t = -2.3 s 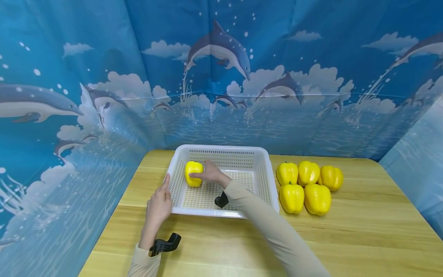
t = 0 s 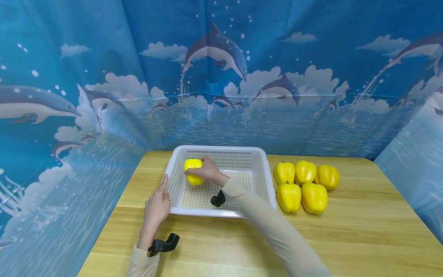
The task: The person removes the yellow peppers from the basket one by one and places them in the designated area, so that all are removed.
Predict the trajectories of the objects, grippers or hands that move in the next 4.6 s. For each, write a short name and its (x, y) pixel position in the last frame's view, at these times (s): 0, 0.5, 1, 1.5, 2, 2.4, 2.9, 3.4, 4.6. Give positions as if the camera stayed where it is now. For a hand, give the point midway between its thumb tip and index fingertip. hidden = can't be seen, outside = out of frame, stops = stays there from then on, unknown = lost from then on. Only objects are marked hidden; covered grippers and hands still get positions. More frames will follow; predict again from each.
yellow bell pepper: (194, 172) (195, 168) (201, 165) (220, 164) (257, 166) (290, 171) (330, 180) (343, 191) (339, 202)
right hand: (199, 166) (201, 163) (206, 160) (225, 157) (264, 159) (299, 162) (342, 176) (356, 189) (353, 200)

